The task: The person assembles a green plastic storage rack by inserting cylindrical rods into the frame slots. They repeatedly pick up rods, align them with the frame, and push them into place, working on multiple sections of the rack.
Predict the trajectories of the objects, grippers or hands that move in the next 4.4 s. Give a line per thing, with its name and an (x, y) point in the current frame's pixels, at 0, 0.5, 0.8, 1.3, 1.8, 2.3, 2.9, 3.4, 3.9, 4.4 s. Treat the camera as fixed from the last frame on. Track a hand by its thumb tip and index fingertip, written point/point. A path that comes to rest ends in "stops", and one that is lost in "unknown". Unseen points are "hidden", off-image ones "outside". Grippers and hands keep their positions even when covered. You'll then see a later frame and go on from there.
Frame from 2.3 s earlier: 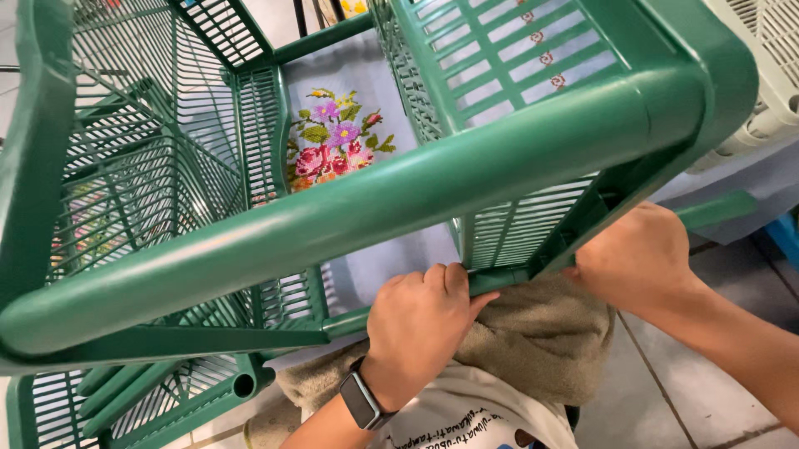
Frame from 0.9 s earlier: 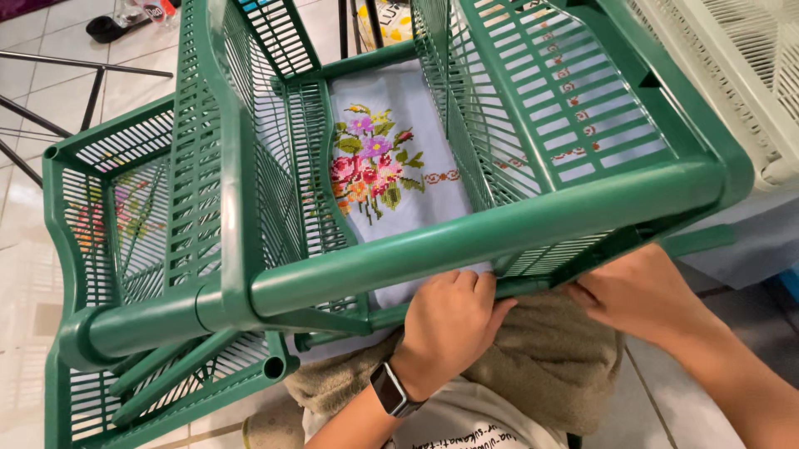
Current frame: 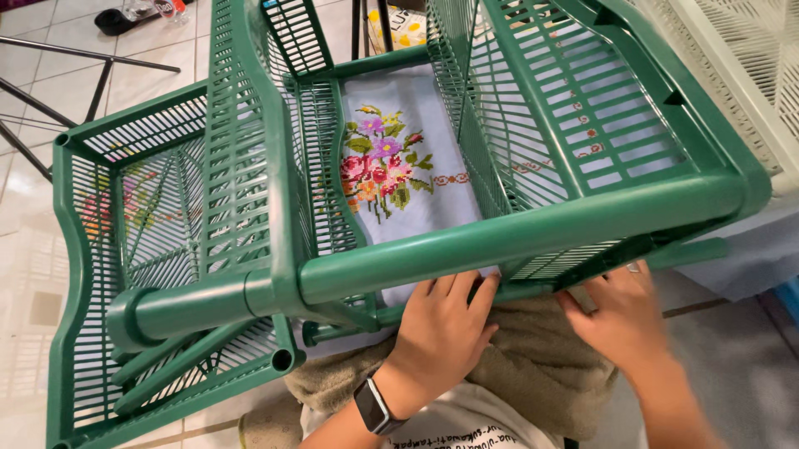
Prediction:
left hand: (493, 332)/(493, 274) (493, 341)/(495, 270) (490, 341)/(493, 275) (465, 371)/(472, 305) (448, 391)/(440, 320) (446, 406)/(438, 333) (446, 425)/(436, 357) (423, 433)/(422, 386) (371, 430)/(365, 409) (303, 431)/(293, 420)
right hand: (561, 293)/(565, 268) (550, 290)/(561, 263) (544, 286)/(558, 265) (534, 299)/(571, 266) (527, 299)/(581, 253) (517, 313)/(586, 254) (447, 380)/(487, 309) (421, 407)/(426, 335) (381, 405)/(367, 383) (318, 417)/(295, 398)

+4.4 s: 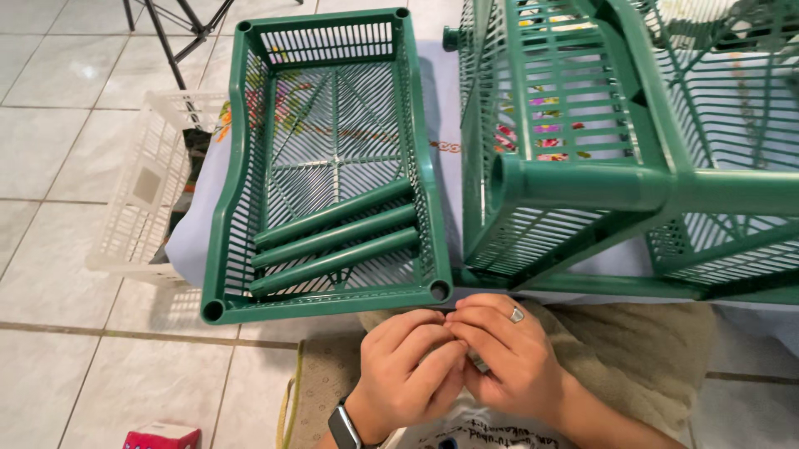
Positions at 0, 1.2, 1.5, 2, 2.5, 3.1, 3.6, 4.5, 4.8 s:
green plastic rod: (332, 215) (332, 215) (332, 215) (328, 211) (330, 212) (286, 146) (330, 167) (374, 237) (376, 240)
left hand: (462, 353)/(460, 339) (355, 244)/(335, 196) (364, 246)/(336, 210) (347, 241)/(334, 229) (354, 242)/(328, 242) (317, 222)/(306, 182) (347, 247)/(318, 183) (378, 255)/(360, 197) (380, 258)/(362, 199)
right hand: (460, 348)/(453, 321) (378, 249)/(368, 214) (371, 245)/(357, 201) (366, 253)/(356, 207) (365, 255)/(356, 206) (360, 250)/(354, 190) (364, 241)/(360, 176) (382, 230)/(381, 166) (385, 233)/(384, 168)

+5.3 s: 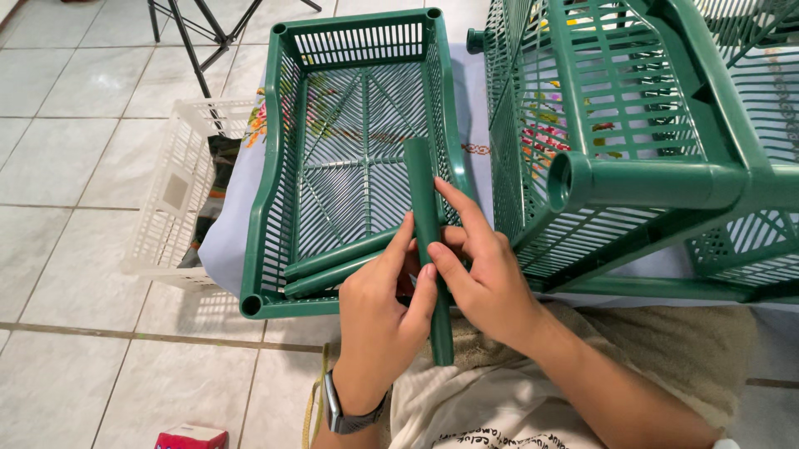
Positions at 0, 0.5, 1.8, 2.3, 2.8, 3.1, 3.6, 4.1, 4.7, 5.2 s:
green plastic rod: (431, 249) (443, 264) (486, 290) (493, 295) (499, 297) (504, 302) (501, 306) (529, 331) (625, 326) (694, 319)
left hand: (430, 268)/(408, 210) (442, 286)/(419, 226) (491, 329)/(460, 243) (495, 331)/(467, 245) (505, 336)/(474, 249) (507, 339)/(478, 252) (507, 346)/(472, 260) (545, 379)/(494, 297) (624, 380)/(612, 308) (671, 370)/(676, 304)
right hand: (435, 248)/(439, 179) (448, 266)/(452, 194) (511, 358)/(523, 353) (501, 368)/(523, 353) (501, 373)/(515, 348) (509, 377)/(519, 360) (513, 371)/(521, 350) (595, 388)/(579, 342) (618, 396)/(603, 340) (672, 381)/(674, 325)

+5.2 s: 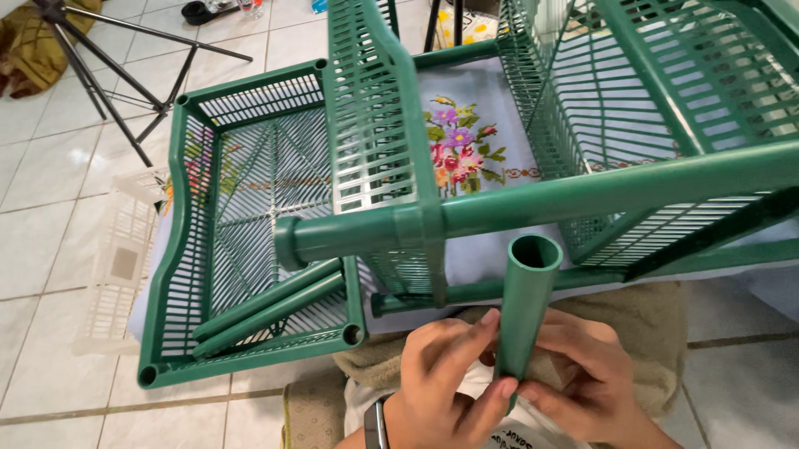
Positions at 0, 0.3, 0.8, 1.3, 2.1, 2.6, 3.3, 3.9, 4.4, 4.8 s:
green plastic rod: (518, 324) (559, 311) (616, 295) (693, 282) (782, 272) (770, 267) (706, 270) (638, 276) (594, 276) (604, 277)
left hand: (512, 376)/(490, 315) (549, 364)/(537, 296) (598, 358)/(596, 282) (622, 349)/(649, 288) (620, 342)/(639, 308) (603, 331)/(614, 309) (536, 318)/(534, 284) (550, 341)/(549, 299) (568, 371)/(553, 327) (568, 389)/(558, 339)
right hand: (522, 385)/(513, 331) (557, 371)/(549, 320) (608, 356)/(607, 306) (638, 337)/(650, 292) (739, 306)/(733, 263) (770, 285)/(787, 224) outside (702, 271)/(764, 208) (630, 289)/(704, 181) (639, 291)/(693, 180)

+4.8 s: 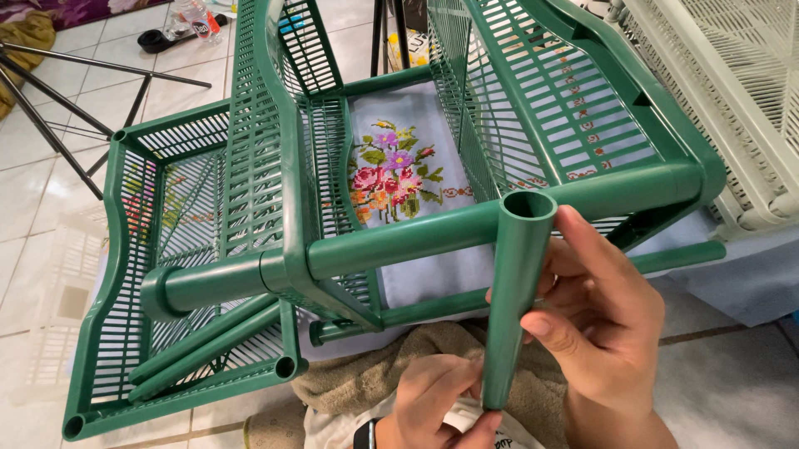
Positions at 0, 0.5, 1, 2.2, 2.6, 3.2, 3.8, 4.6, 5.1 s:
green plastic rod: (512, 303) (525, 305) (631, 300) (662, 291) (701, 266) (731, 250) outside outside outside
left hand: (494, 412)/(480, 363) (496, 407)/(485, 356) (482, 387)/(465, 340) (488, 322)/(491, 315) (527, 304)/(530, 297) (579, 274)/(613, 256) (541, 205)/(549, 165) (518, 192)/(546, 160) (544, 196)/(537, 183)
right hand: (528, 321)/(570, 212) (543, 321)/(587, 219) (663, 315)/(790, 193) (752, 297)/(788, 245) unknown

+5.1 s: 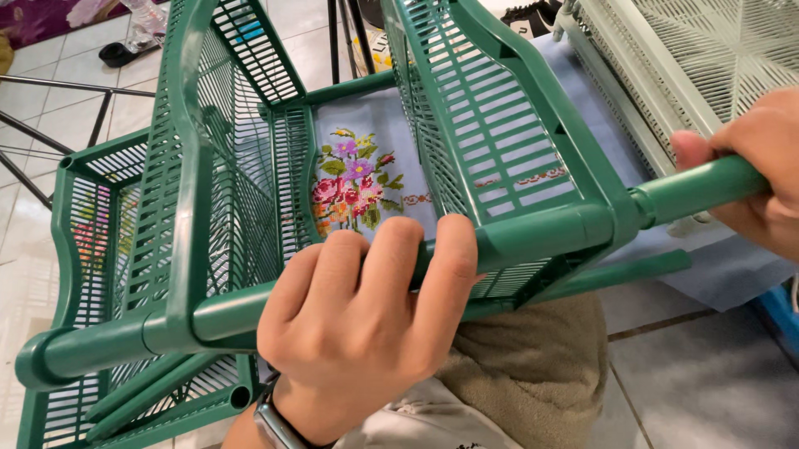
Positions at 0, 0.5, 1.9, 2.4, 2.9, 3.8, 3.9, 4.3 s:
green plastic rod: (747, 175) (744, 180) (718, 173) (714, 168) (716, 170) hidden hidden hidden
left hand: (455, 233)/(449, 218) (426, 235)/(445, 224) (463, 228)/(440, 209) (459, 216)/(444, 213) (480, 241)/(454, 188) (209, 377)/(162, 333) (185, 375)/(123, 328) (213, 351)/(136, 315)
right hand: (678, 164)/(710, 163) (681, 151)/(717, 178) (643, 153)/(698, 173) (643, 146)/(692, 171) (632, 162)/(676, 167) (579, 238)/(598, 144) (557, 241)/(578, 157) (478, 259)/(464, 215)

